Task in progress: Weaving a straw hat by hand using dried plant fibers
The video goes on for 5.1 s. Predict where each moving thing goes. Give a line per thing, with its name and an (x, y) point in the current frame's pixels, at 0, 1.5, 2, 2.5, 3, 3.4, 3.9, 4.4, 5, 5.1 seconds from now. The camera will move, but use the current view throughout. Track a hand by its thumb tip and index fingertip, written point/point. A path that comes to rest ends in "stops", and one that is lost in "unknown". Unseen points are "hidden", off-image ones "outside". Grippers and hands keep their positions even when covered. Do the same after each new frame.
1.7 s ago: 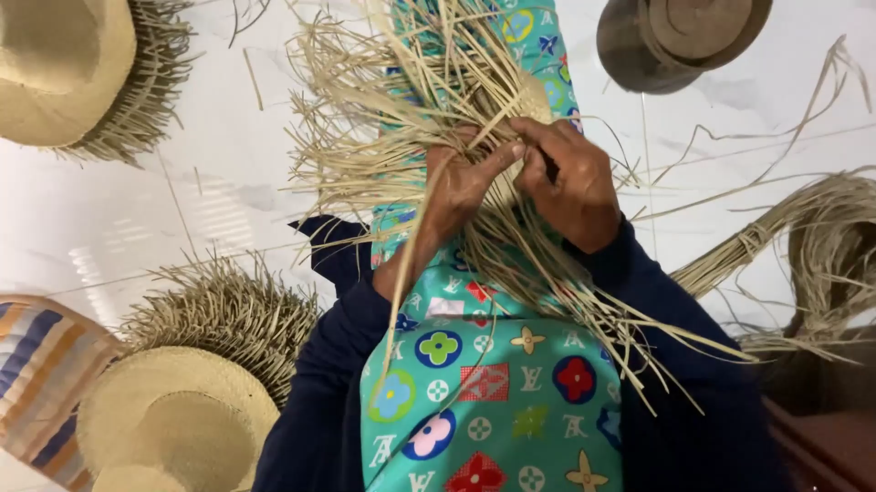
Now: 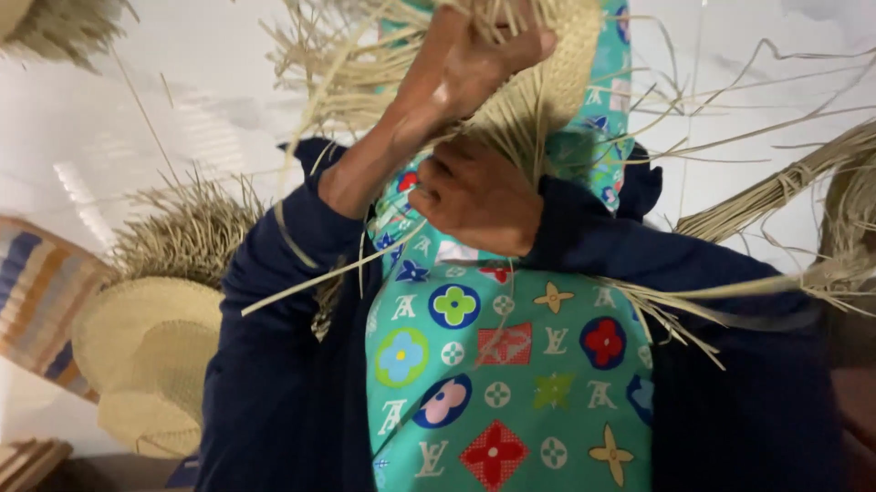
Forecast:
partly woven straw hat: (517, 71) (495, 79) (503, 54) (499, 51) stops
left hand: (545, 45)/(519, 54) (464, 120)/(459, 123) (476, 104)/(475, 117) (475, 99)/(476, 113) (478, 99)/(486, 97) (485, 95)/(488, 93) (484, 94)/(492, 90) (488, 105)/(489, 120) (483, 86)/(482, 105) (484, 83)/(483, 102)
right hand: (433, 191)/(434, 195) (477, 178)/(447, 184) (529, 88)/(527, 91) (493, 102)/(484, 97) (494, 104)/(500, 86) (497, 86)/(498, 87) (499, 85)/(499, 76) (485, 62)/(501, 64) (496, 106)/(498, 74) (498, 104)/(497, 79)

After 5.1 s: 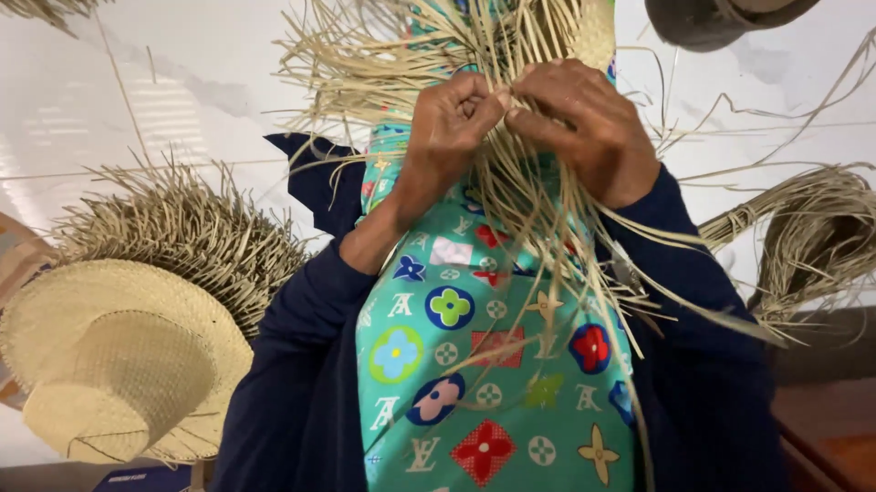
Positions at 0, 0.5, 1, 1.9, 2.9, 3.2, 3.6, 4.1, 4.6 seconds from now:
left hand: (503, 103)/(500, 120) (509, 114)/(497, 121) (507, 111)/(498, 127) (512, 126)/(492, 138) (514, 104)/(505, 128) (517, 119)/(510, 124) (518, 125)/(512, 114) (522, 116)/(525, 119) (523, 114)/(524, 124)
right hand: (514, 125)/(517, 101) (531, 103)/(537, 51) (524, 94)/(521, 82) (529, 116)/(524, 86) (528, 122)/(532, 104) (527, 115)/(532, 101) (528, 102)/(523, 93) (533, 114)/(541, 110) (539, 130)/(553, 107)

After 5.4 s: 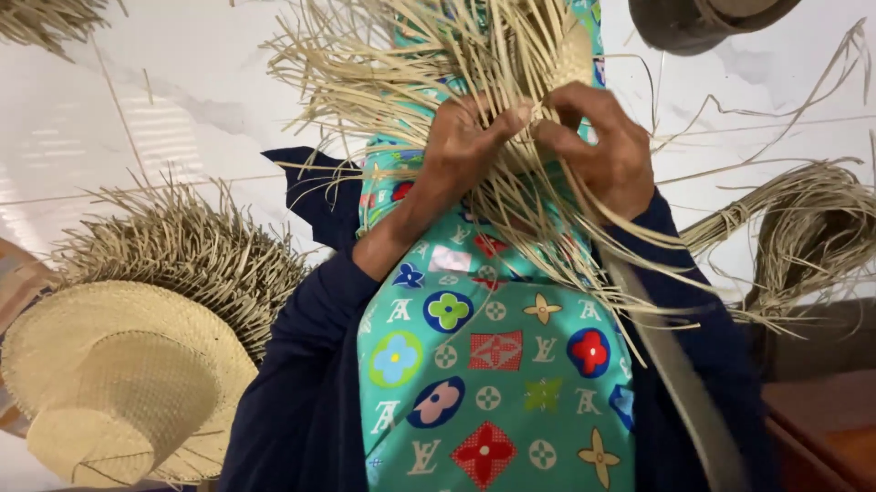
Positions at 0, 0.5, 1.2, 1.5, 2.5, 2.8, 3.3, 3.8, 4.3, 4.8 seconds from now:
left hand: (518, 117)/(528, 115) (525, 123)/(526, 113) (525, 121)/(538, 118) (533, 124)/(524, 119) (538, 123)/(530, 128) (540, 122)/(534, 133) (543, 123)/(536, 136) (541, 98)/(532, 104) (466, 4)/(474, 20) (541, 107)/(547, 84)
right hand: (536, 130)/(542, 127) (536, 105)/(544, 93) (535, 122)/(533, 119) (536, 85)/(535, 90) (561, 82)/(556, 79) (555, 108)/(543, 100) (555, 106)/(544, 92) (557, 143)/(537, 143) (522, 205)/(525, 222) (563, 169)/(565, 176)

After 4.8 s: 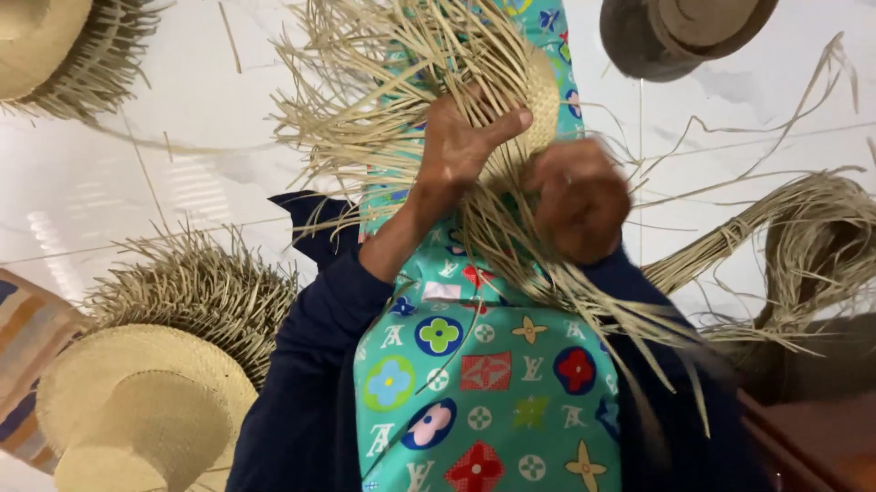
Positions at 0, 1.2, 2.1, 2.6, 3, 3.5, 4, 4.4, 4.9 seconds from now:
partly woven straw hat: (490, 109) (502, 124) (483, 126) (481, 124) (485, 124) (476, 121) (470, 127) (464, 127) (473, 126)
left hand: (515, 135)/(520, 113) (526, 133)/(518, 123) (477, 165)/(474, 144) (501, 145)/(495, 130) (450, 178)/(452, 169) (449, 172)/(441, 176) (440, 177)/(439, 178) (442, 182)/(443, 184) (454, 184)/(459, 175)
right hand: (539, 191)/(541, 197) (424, 248)/(421, 246) (422, 253)/(420, 243) (414, 257)/(409, 245) (421, 253)/(413, 240) (432, 264)/(423, 266) (494, 175)/(453, 166) (475, 168)/(449, 144) (471, 175)/(467, 167)

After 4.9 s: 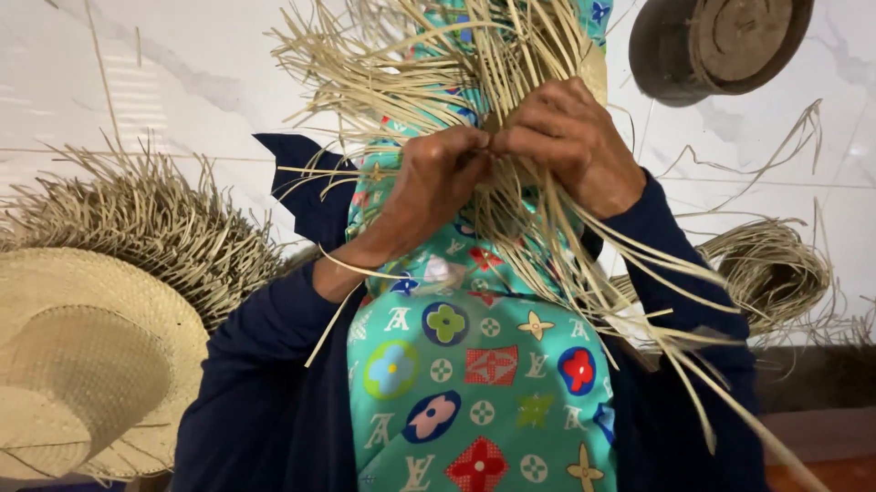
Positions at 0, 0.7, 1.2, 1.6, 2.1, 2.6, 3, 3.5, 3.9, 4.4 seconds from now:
partly woven straw hat: (520, 104) (524, 103) (524, 98) (527, 96) stops
left hand: (484, 161)/(492, 152) (499, 151)/(498, 153) (498, 145)/(507, 140) (504, 130)/(502, 137) (516, 138)/(514, 143) (519, 144)/(521, 137) (517, 142)/(516, 145) (522, 161)/(528, 147) (508, 142)/(509, 141) (530, 145)/(527, 142)
right hand: (504, 156)/(502, 146) (509, 160)/(509, 164) (512, 138)/(513, 138) (517, 148)/(513, 144) (522, 134)/(521, 135) (525, 108)/(535, 113) (532, 146)/(536, 136) (529, 103)/(537, 115) (537, 146)/(540, 121) (527, 122)/(539, 107)

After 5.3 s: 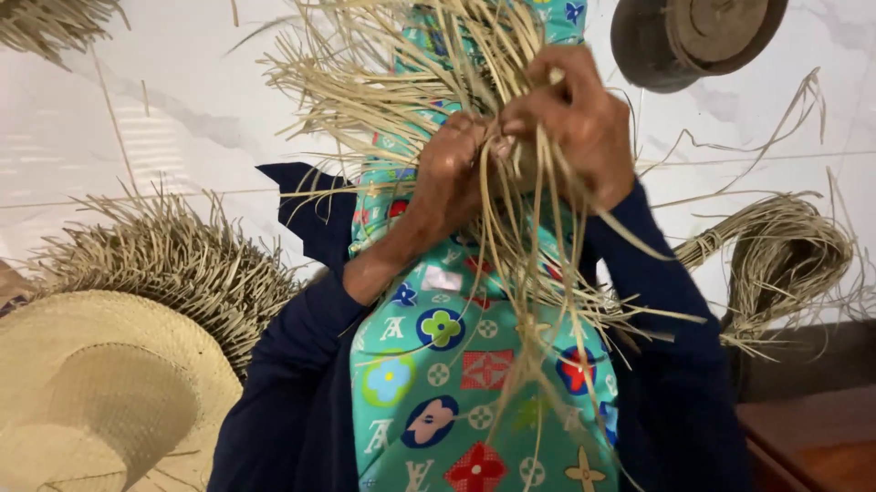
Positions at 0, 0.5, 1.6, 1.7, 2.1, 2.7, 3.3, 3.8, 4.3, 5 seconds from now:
left hand: (508, 149)/(505, 147) (503, 145)/(505, 137) (505, 148)/(507, 141) (508, 156)/(505, 135) (514, 154)/(515, 140) (514, 127)/(497, 150) (507, 133)/(504, 142) (511, 133)/(516, 143) (509, 150)/(510, 144) (519, 137)/(518, 131)
right hand: (491, 121)/(513, 118) (503, 137)/(513, 131) (509, 138)/(524, 138) (519, 141)/(523, 131) (505, 113)/(526, 118) (515, 140)/(516, 139) (522, 136)/(530, 142) (539, 145)/(532, 135) (540, 116)/(536, 112) (534, 115)/(521, 114)

